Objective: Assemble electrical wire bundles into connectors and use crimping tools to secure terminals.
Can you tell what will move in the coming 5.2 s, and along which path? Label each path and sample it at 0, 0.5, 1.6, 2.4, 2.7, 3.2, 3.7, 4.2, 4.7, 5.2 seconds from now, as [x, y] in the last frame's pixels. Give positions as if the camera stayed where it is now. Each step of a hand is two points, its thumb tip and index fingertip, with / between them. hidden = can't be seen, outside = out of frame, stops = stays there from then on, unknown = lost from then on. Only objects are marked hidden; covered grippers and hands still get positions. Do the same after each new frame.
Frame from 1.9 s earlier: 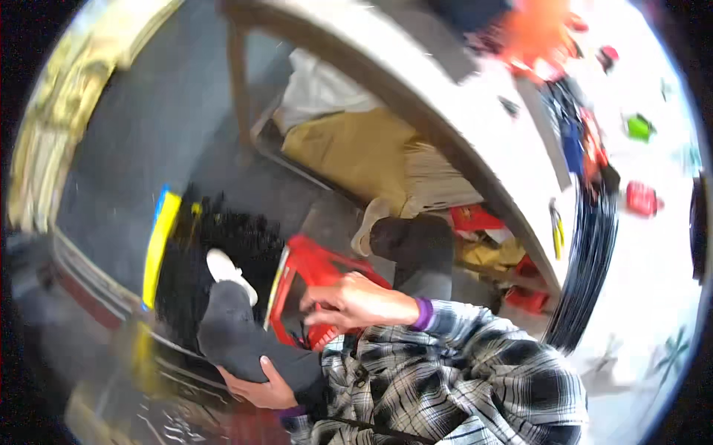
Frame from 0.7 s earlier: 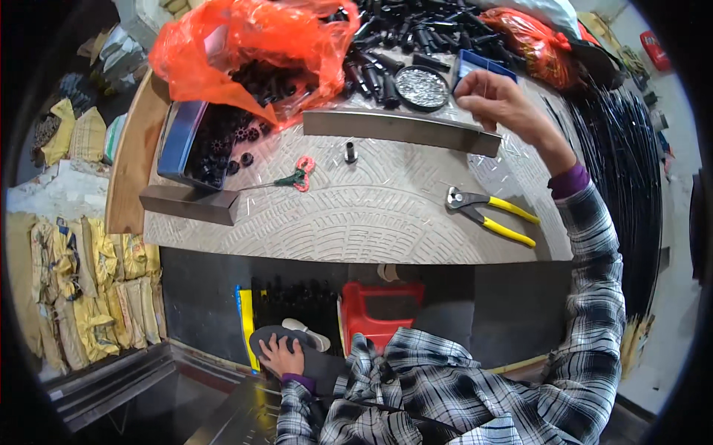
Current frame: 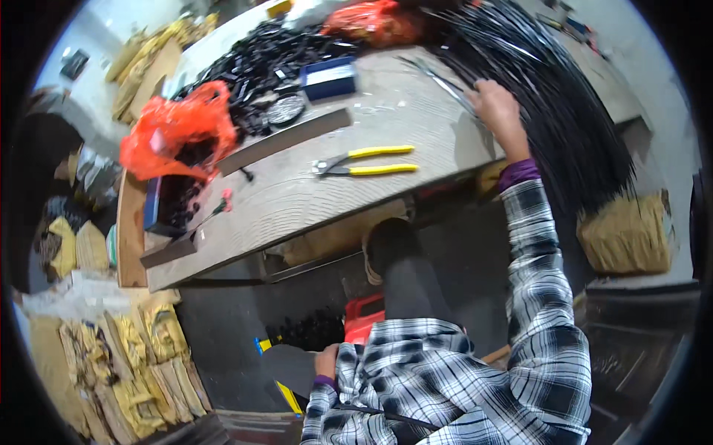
bundle of thin black ribs: [443, 83] [443, 83] [473, 82] [564, 41] outside [413, 12] [339, 37] [355, 93] [290, 99] [336, 87]
left hand: [341, 353]/[340, 346] [379, 332]/[378, 330] [411, 316]/[407, 306] [406, 314]/[402, 307] [402, 312]/[398, 307] [411, 287]/[413, 277] [338, 31]/[347, 35] [337, 69]/[348, 70] [268, 77]/[279, 83] [331, 74]/[346, 56]
right hand: [468, 94]/[478, 88] [476, 116]/[493, 96] [496, 115]/[502, 113] [553, 35]/[556, 31] outside [427, 30]/[433, 29] [378, 167]/[375, 131] [369, 122]/[362, 120] [506, 30]/[490, 33] [400, 41]/[389, 56]

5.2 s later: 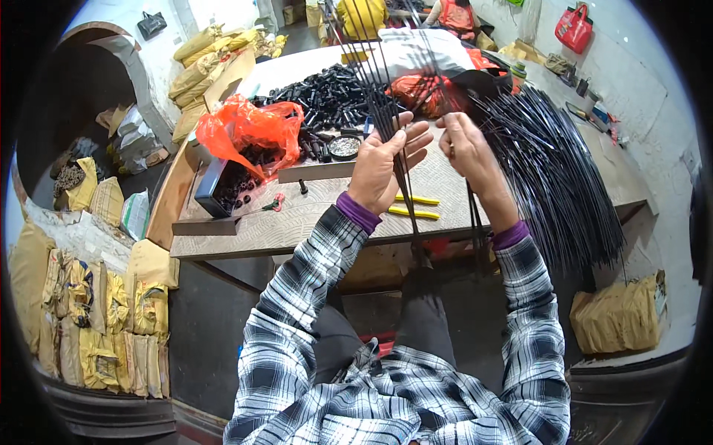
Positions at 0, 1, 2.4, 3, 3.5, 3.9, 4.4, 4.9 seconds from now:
bundle of thin black ribs: [393, 139] [414, 156] [390, 168] [376, 175] [342, 203] [332, 194] [334, 224] [350, 213]
left hand: [403, 128]/[414, 118] [423, 136]/[427, 136] [396, 154]/[403, 138] [371, 150]/[393, 150] [339, 190]/[343, 162] [341, 204]/[350, 194] [314, 165]/[331, 142] [361, 252]/[360, 207]
right hand: [451, 117]/[441, 125] [428, 177]/[426, 180] [446, 198]/[448, 193] [383, 208]/[370, 209] [358, 259]/[341, 258] [357, 230]/[340, 238] [347, 264]/[340, 265] [360, 276]/[355, 265]

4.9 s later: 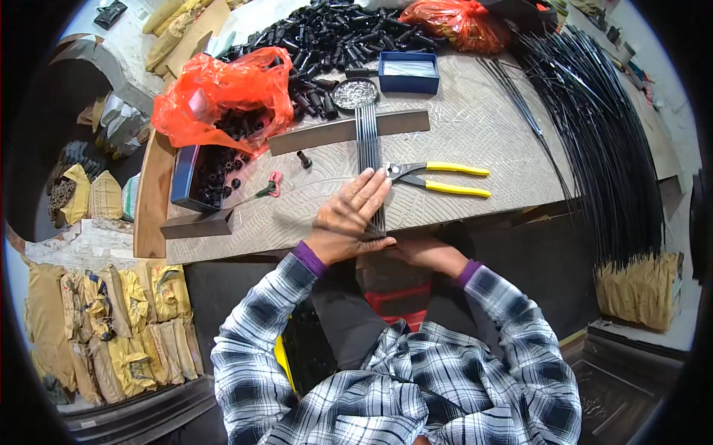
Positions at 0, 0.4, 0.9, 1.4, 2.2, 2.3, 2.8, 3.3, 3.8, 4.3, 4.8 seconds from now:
left hand: [391, 241]/[386, 183] [374, 218]/[392, 184] [365, 212]/[388, 177] unknown
right hand: [388, 257]/[381, 242] [407, 73]/[401, 74] [416, 69]/[415, 67] [416, 64]/[415, 65] [404, 103]/[395, 100] [404, 103]/[395, 99] [401, 103]/[391, 101] [399, 103]/[390, 100] [393, 102]/[383, 101] [396, 100]/[388, 91] [397, 77]/[391, 70]

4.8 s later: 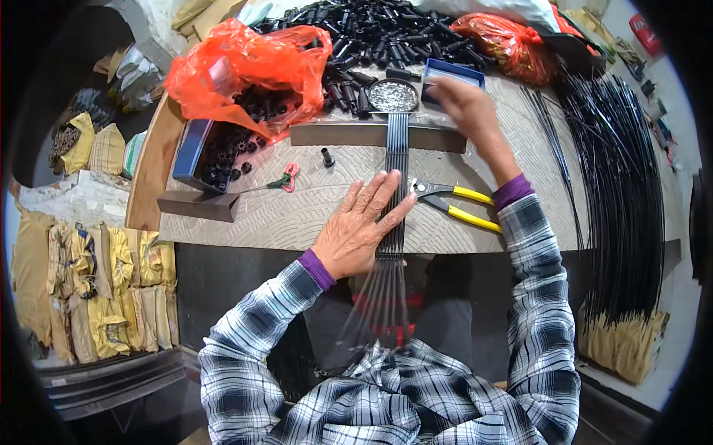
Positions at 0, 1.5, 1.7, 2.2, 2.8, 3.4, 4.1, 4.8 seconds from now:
bundle of thin black ribs: [393, 211] [396, 223] [397, 222] [398, 218] [399, 214] [401, 212] [407, 201] [402, 206]
thin silver wire: hidden [413, 125] [417, 125] [405, 124] [404, 116] [401, 112] hidden hidden
left hand: [398, 243]/[411, 192] [413, 280]/[411, 216] unknown
right hand: [442, 89]/[437, 79] [441, 124]/[435, 120] [451, 123]/[442, 119] [435, 123]/[423, 117] [435, 100]/[436, 98] [458, 78]/[460, 77] [470, 76]/[470, 77] [477, 87]/[465, 84]

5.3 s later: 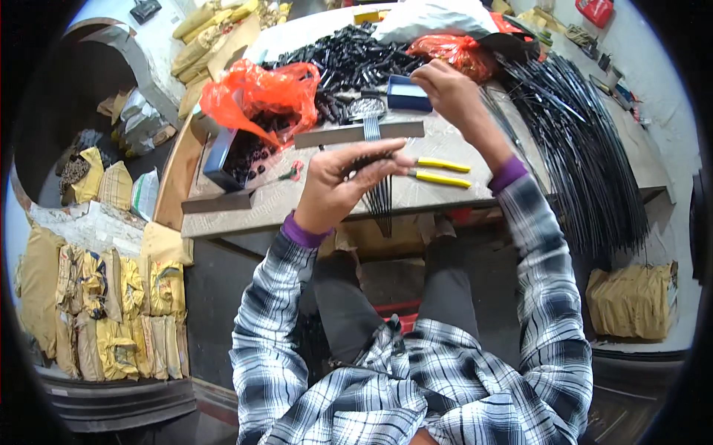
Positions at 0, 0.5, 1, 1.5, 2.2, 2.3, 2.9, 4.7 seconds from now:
bundle of thin black ribs: [378, 187] [375, 170] [374, 179] [380, 181] [377, 189] [377, 188] [380, 200] [445, 268]
thin silver wire: hidden [410, 72] [400, 139] [389, 146] [397, 156] [396, 155] [352, 175] hidden
left hand: [390, 167]/[400, 140] [387, 160]/[394, 136] [390, 155]/[397, 134] [385, 162]/[393, 140] [400, 179]/[400, 151] [400, 181]/[399, 152] [400, 196]/[394, 162] [383, 245]/[362, 226]
right hand: [417, 80]/[418, 77] [418, 71]/[417, 70] [434, 145]/[406, 132] [416, 154]/[401, 138] [417, 155]/[402, 141] [417, 156]/[401, 141] [390, 172]/[357, 145] [579, 371]/[575, 356]

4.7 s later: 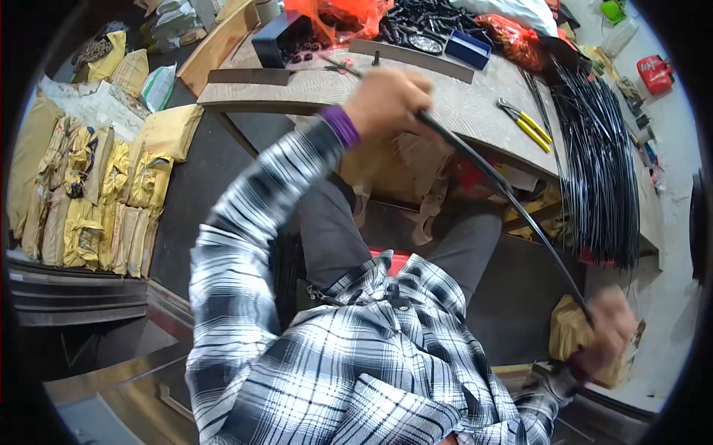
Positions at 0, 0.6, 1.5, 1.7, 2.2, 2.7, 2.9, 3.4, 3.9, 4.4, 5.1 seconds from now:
bundle of thin black ribs: [490, 172] [417, 170] [411, 202] [409, 202] [398, 193] [394, 204] [399, 210] [415, 220] [429, 219] stops
thin silver wire: hidden [423, 142] [420, 152] [416, 146] [408, 141] [403, 141] [409, 143] [432, 150] [448, 161] [453, 172] [452, 168]
thin silver wire: hidden [421, 149] [402, 156] [402, 152] [394, 146] [390, 147] [396, 149] [419, 154] [440, 166] stops
long black plastic sleeve: hidden hidden hidden hidden [435, 20] [412, 48] [401, 54] [460, 122] [457, 123] [448, 128] [451, 134]
short black notched plastic cap: [377, 58] [377, 58] [377, 58] [377, 58] [377, 58] [377, 58] [387, 57] [437, 120] [435, 133] [430, 149] [427, 157]
left hand: [430, 139]/[416, 113] [417, 219]/[417, 203] [424, 165]/[429, 171] [414, 155]/[422, 165] [404, 148]/[414, 158] [400, 150]/[410, 161] [404, 150]/[416, 163] [403, 148]/[420, 156] [429, 169]/[427, 169] [434, 180]/[425, 162] [432, 175]/[423, 160]
right hand: [582, 339]/[582, 319] [401, 238]/[394, 229] [433, 79]/[413, 66] [447, 28]/[443, 25] [443, 19]/[438, 14] [396, 50]/[400, 49] [388, 54]/[389, 51] [438, 112]/[429, 109] [436, 118]/[430, 120] [426, 134]/[429, 137] [427, 142]/[430, 140]

